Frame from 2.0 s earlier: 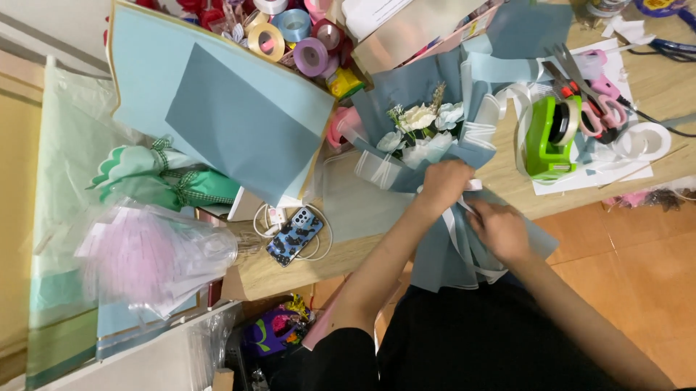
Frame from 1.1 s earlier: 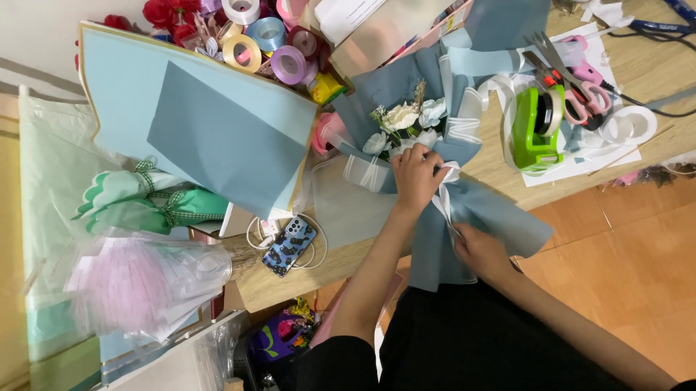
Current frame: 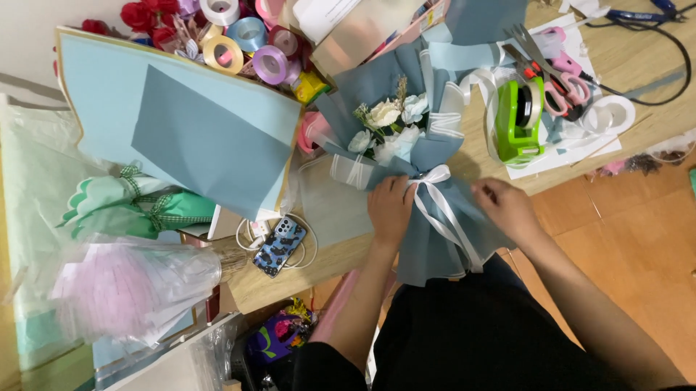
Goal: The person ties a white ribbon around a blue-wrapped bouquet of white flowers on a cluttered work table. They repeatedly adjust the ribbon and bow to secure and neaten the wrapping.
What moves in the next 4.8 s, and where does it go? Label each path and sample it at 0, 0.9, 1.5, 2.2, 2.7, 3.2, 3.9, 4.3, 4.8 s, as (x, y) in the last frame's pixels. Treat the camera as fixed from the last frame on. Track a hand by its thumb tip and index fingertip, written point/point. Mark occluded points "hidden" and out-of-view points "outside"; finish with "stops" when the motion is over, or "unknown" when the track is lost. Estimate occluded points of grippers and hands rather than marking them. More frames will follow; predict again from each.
left hand: (416, 185)/(408, 180) (401, 188)/(404, 198) (425, 194)/(413, 205) (452, 199)/(436, 192) (448, 190)/(438, 198) (421, 177)/(423, 179) (420, 180)/(419, 181) (403, 203)/(399, 196) (407, 214)/(406, 208)
right hand: (470, 191)/(475, 191) (444, 161)/(452, 161) (432, 184)/(443, 183) (442, 162)/(445, 167) (437, 171)/(441, 168) (436, 171)/(435, 169) (433, 181)/(433, 174) (451, 176)/(446, 166) (478, 168)/(472, 161)

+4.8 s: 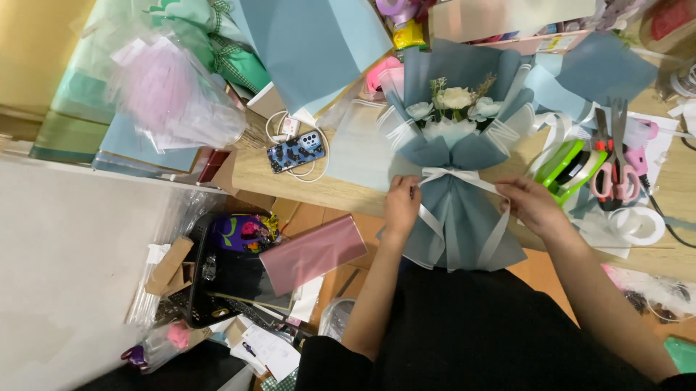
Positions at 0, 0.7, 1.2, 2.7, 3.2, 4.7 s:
left hand: (415, 189)/(418, 183) (342, 202)/(336, 183) (426, 170)/(419, 170) (444, 166)/(440, 162) (438, 167)/(433, 165) (417, 175)/(405, 175)
right hand: (499, 189)/(497, 182) (616, 187)/(632, 186) (475, 178)/(486, 175) (448, 176)/(454, 159) (445, 172)/(445, 169) (472, 191)/(482, 182)

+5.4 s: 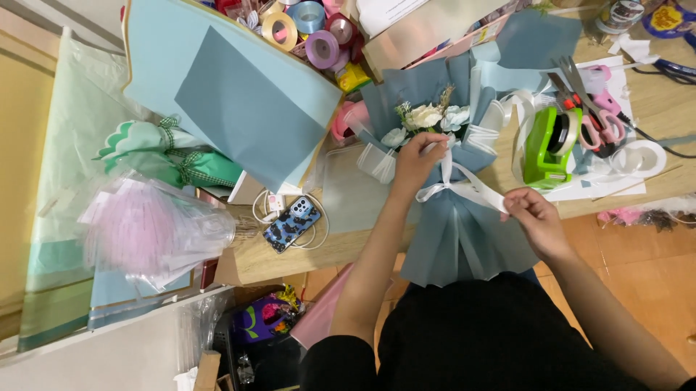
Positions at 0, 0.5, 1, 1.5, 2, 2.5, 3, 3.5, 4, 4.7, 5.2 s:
left hand: (447, 143)/(447, 138) (536, 187)/(543, 180) (433, 196)/(432, 191) (444, 185)/(438, 188) (445, 186)/(442, 192) (447, 186)/(447, 187) (442, 186)/(439, 187) (439, 188)/(439, 188) (445, 187)/(442, 189) stops
right hand: (506, 202)/(502, 198) (426, 286)/(412, 263) (446, 205)/(458, 195) (489, 167)/(491, 165) (451, 187)/(456, 187) (455, 185)/(460, 185) (452, 188)/(454, 186) (453, 187)/(456, 185) (459, 187)/(460, 180) (460, 185)/(464, 182) (462, 184)/(465, 184)

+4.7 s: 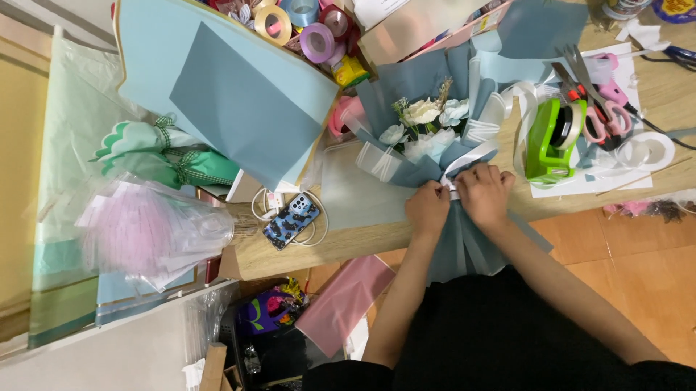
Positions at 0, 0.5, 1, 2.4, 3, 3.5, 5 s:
white satin ribbon: (450, 182) (452, 182) (453, 186) (431, 185) (430, 187) (440, 187) (460, 194)
left hand: (446, 188)/(442, 192) (448, 186)/(440, 188) (431, 190)/(429, 189) (424, 196)/(415, 198) (442, 203)/(421, 185) (448, 221)/(442, 233) (449, 181)/(437, 189)
right hand: (459, 183)/(463, 180) (460, 183)/(464, 183) (490, 181)/(493, 169) (435, 181)/(435, 178) (440, 187)/(438, 186) (433, 177)/(436, 173) (486, 215)/(489, 213)

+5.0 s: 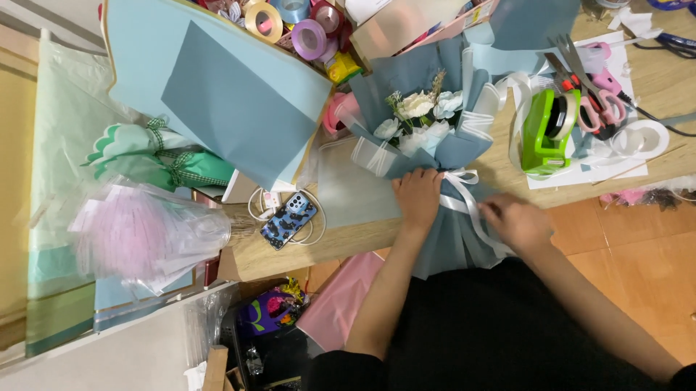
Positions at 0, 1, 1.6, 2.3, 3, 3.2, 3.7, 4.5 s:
white satin ribbon: (457, 187) (448, 179) (445, 181) (444, 177) (457, 175) (457, 179) (454, 185) (450, 187)
left hand: (445, 174)/(433, 182) (428, 179)/(425, 181) (423, 183)/(422, 184) (408, 180)/(390, 182) (443, 169)/(434, 174) (438, 166)/(438, 166) (440, 167)/(431, 174) (434, 173)/(432, 176)
right hand: (483, 207)/(486, 205) (477, 167)/(488, 159) (470, 167)/(476, 161) (477, 159)/(490, 157) (493, 203)/(499, 191) (447, 217)/(449, 208) (456, 253)/(460, 251) (488, 189)/(493, 193)

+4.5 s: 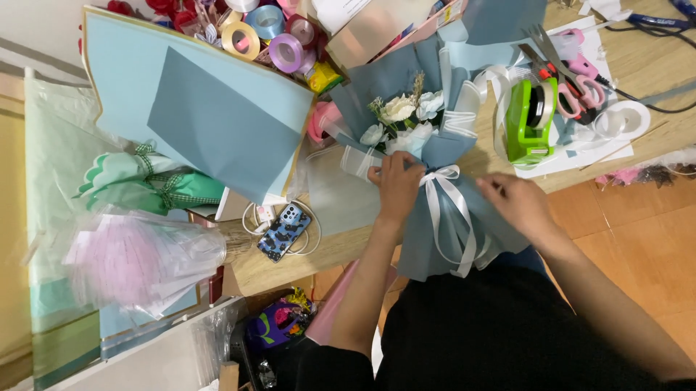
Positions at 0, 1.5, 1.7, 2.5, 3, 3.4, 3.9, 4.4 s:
left hand: (421, 173)/(419, 177) (411, 181)/(410, 190) (409, 180)/(411, 191) (429, 167)/(427, 169) (436, 171)/(429, 171) (429, 171)/(422, 172) (436, 178)/(431, 178) (436, 168)/(431, 175)
right hand: (474, 185)/(481, 188) (454, 167)/(458, 162) (455, 164)/(460, 162) (441, 198)/(444, 190) (461, 213)/(464, 213) (461, 167)/(472, 171) (449, 166)/(454, 163) (455, 163)/(456, 160)

